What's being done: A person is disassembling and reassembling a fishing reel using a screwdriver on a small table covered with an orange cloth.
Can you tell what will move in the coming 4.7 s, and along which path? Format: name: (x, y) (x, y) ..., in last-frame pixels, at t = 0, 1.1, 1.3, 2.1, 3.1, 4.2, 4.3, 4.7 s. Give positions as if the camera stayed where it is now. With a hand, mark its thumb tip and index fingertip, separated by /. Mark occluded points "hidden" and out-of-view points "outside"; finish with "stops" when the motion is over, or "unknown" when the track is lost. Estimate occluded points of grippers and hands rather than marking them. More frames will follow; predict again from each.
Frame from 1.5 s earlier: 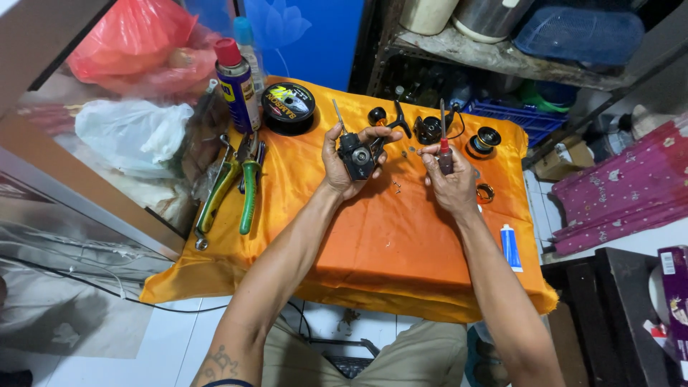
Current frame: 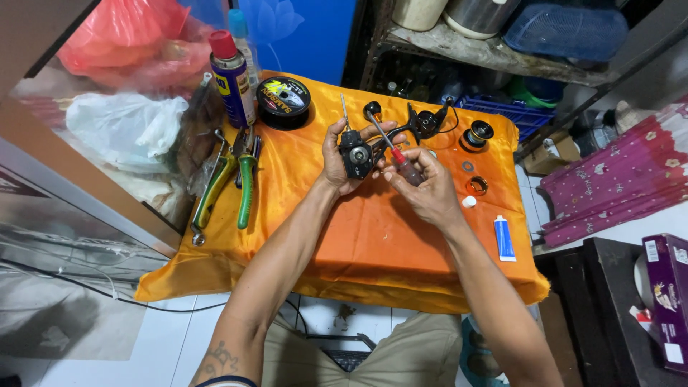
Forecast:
red-handled screwdriver: (399, 159) (384, 128) (383, 128) (387, 128) (420, 166) stops
left hand: (339, 120)/(395, 122) (360, 123)/(384, 137) (363, 124)/(386, 138) (368, 120)/(387, 148) (364, 116)/(384, 145) (368, 115)/(387, 143) (368, 116)/(387, 144) (368, 130)/(380, 144)
right hand: (381, 174)/(390, 155) (374, 151)/(379, 133) (374, 155)/(379, 133) (377, 154)/(385, 136) (428, 178)/(423, 164) (426, 178)/(421, 164) (427, 177)/(422, 162) (428, 176)/(434, 160)

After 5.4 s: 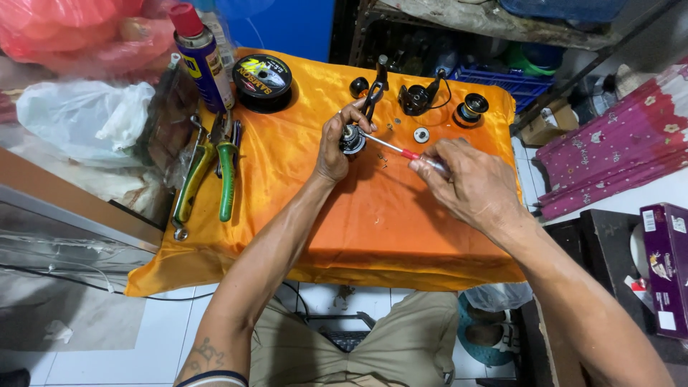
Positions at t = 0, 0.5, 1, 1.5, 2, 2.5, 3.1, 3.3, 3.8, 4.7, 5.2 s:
red-handled screwdriver: (410, 155) (412, 156) (413, 156) (410, 157) (409, 158) (408, 158) (410, 158) (409, 163) (408, 166) stops
left hand: (336, 114)/(369, 127) (341, 121)/(371, 132) (342, 121)/(371, 133) (345, 126)/(370, 136) (344, 126)/(371, 136) (346, 127)/(366, 116) (347, 128)/(360, 92) (349, 129)/(364, 94) (348, 132)/(365, 96) (353, 133)/(370, 98) (354, 135)/(370, 96)
right hand: (418, 166)/(428, 163) (417, 172)/(429, 154) (418, 172)/(431, 157) (421, 156)/(430, 164) (419, 165)/(425, 168) (419, 164)/(430, 159) (421, 173)/(423, 155) (426, 170)/(416, 166) (422, 167)/(412, 163) (423, 179)/(413, 161) (425, 177)/(415, 167)

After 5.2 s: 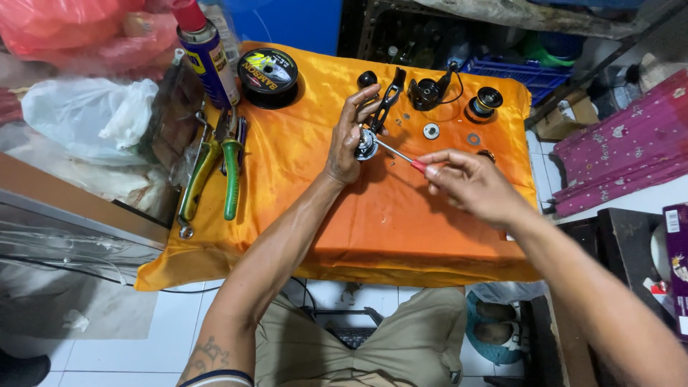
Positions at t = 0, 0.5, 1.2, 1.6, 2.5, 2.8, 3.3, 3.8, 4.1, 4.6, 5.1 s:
red-handled screwdriver: (418, 166) (425, 166) (426, 156) (431, 164) (433, 162) (437, 157) (431, 152) (428, 153) (426, 156) stops
left hand: (360, 130)/(377, 90) (361, 131)/(379, 90) (362, 131)/(378, 89) (360, 131)/(375, 87) (361, 132)/(373, 83) (367, 136)/(377, 82) (360, 129)/(378, 80) (362, 129)/(392, 93) stops
right hand: (433, 174)/(423, 163) (436, 169)/(423, 162) (435, 177)/(427, 157) (425, 186)/(423, 154) (432, 172)/(421, 158) (438, 178)/(428, 159) (437, 170)/(424, 155) (438, 171)/(426, 156) (433, 178)/(423, 159) (436, 172)/(425, 161) (428, 177)/(422, 158)

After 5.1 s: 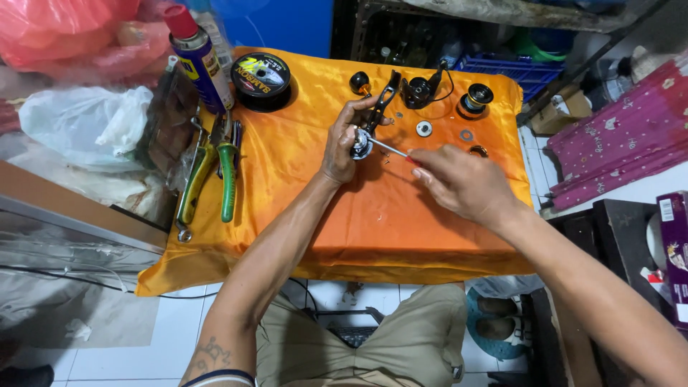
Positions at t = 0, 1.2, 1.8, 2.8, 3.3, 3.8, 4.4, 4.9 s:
black fishing reel body: (361, 141) (316, 118) (306, 100) (328, 101) (330, 102) (511, 209) (544, 239) (361, 98)
red-handled screwdriver: (410, 158) (395, 136) hidden (353, 139) stops
left hand: (355, 126)/(382, 94) (261, 103)/(326, 77) (247, 96)/(313, 73) (283, 89)/(331, 82) (287, 98)/(329, 84) (507, 155)/(512, 189) (594, 225)/(563, 241) (336, 83)/(367, 82)
right hand: (418, 175)/(411, 156) (402, 165)/(398, 128) (335, 149)/(337, 133) (355, 111)/(351, 85) (356, 108)/(354, 82) (344, 123)/(341, 99) (339, 133)/(342, 106) (372, 107)/(377, 87)

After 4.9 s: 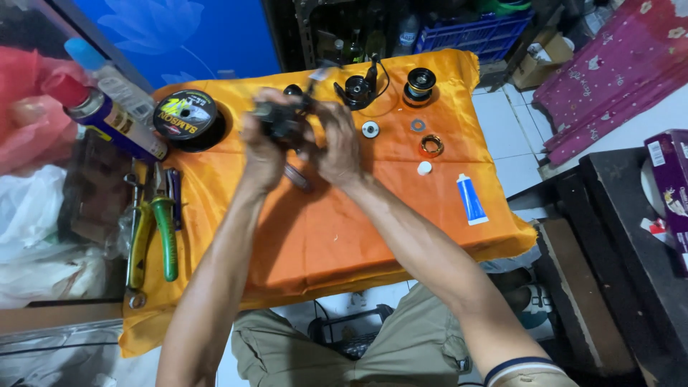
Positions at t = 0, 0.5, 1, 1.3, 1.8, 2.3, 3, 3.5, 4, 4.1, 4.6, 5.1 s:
black fishing reel body: (281, 121) (230, 126) (237, 131) (238, 140) (244, 138) (255, 138) (271, 147) (275, 152) (275, 154) stops
flat gray metal retaining ring: (418, 126) (418, 126) (418, 126) (418, 129) (410, 116) (301, 108) (282, 142) (275, 146) (271, 150) (271, 152) stops
left hand: (244, 114)/(287, 101) (193, 116)/(225, 109) (202, 119)/(236, 111) (195, 136)/(250, 125) (198, 133)/(259, 124) (218, 142)/(271, 127) (261, 180)/(286, 133) (260, 186)/(292, 136) (254, 182)/(298, 142) (253, 181)/(298, 142) (253, 183)/(291, 141) (253, 184)/(291, 141)
right hand: (300, 125)/(297, 104) (352, 76)/(360, 55) (428, 118)/(422, 116) (417, 133)/(428, 125) (409, 119)/(416, 108) (307, 110)/(320, 104) (291, 154)/(290, 132) (285, 156)/(276, 132) (287, 156)/(272, 134) (285, 157)/(271, 137) (283, 165)/(272, 142) (282, 164)/(272, 140)

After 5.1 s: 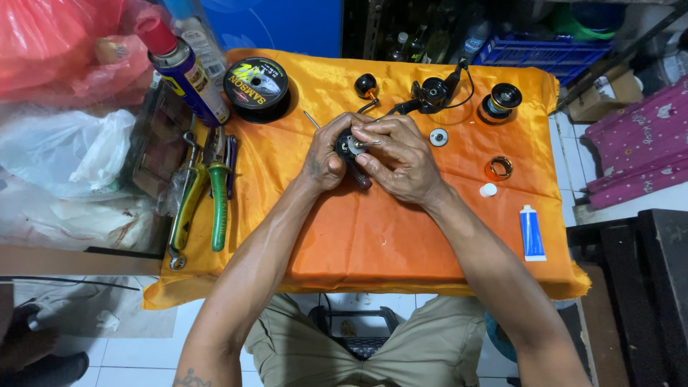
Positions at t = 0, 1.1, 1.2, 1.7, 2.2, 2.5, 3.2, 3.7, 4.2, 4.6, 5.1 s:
left hand: (330, 171)/(366, 134) (297, 162)/(365, 143) (296, 163)/(365, 145) (294, 151)/(372, 144) (298, 141)/(385, 135) (301, 135)/(389, 131) (296, 139)/(382, 136) (293, 152)/(377, 141) (296, 165)/(369, 144) (303, 163)/(367, 145) (303, 162)/(368, 148)

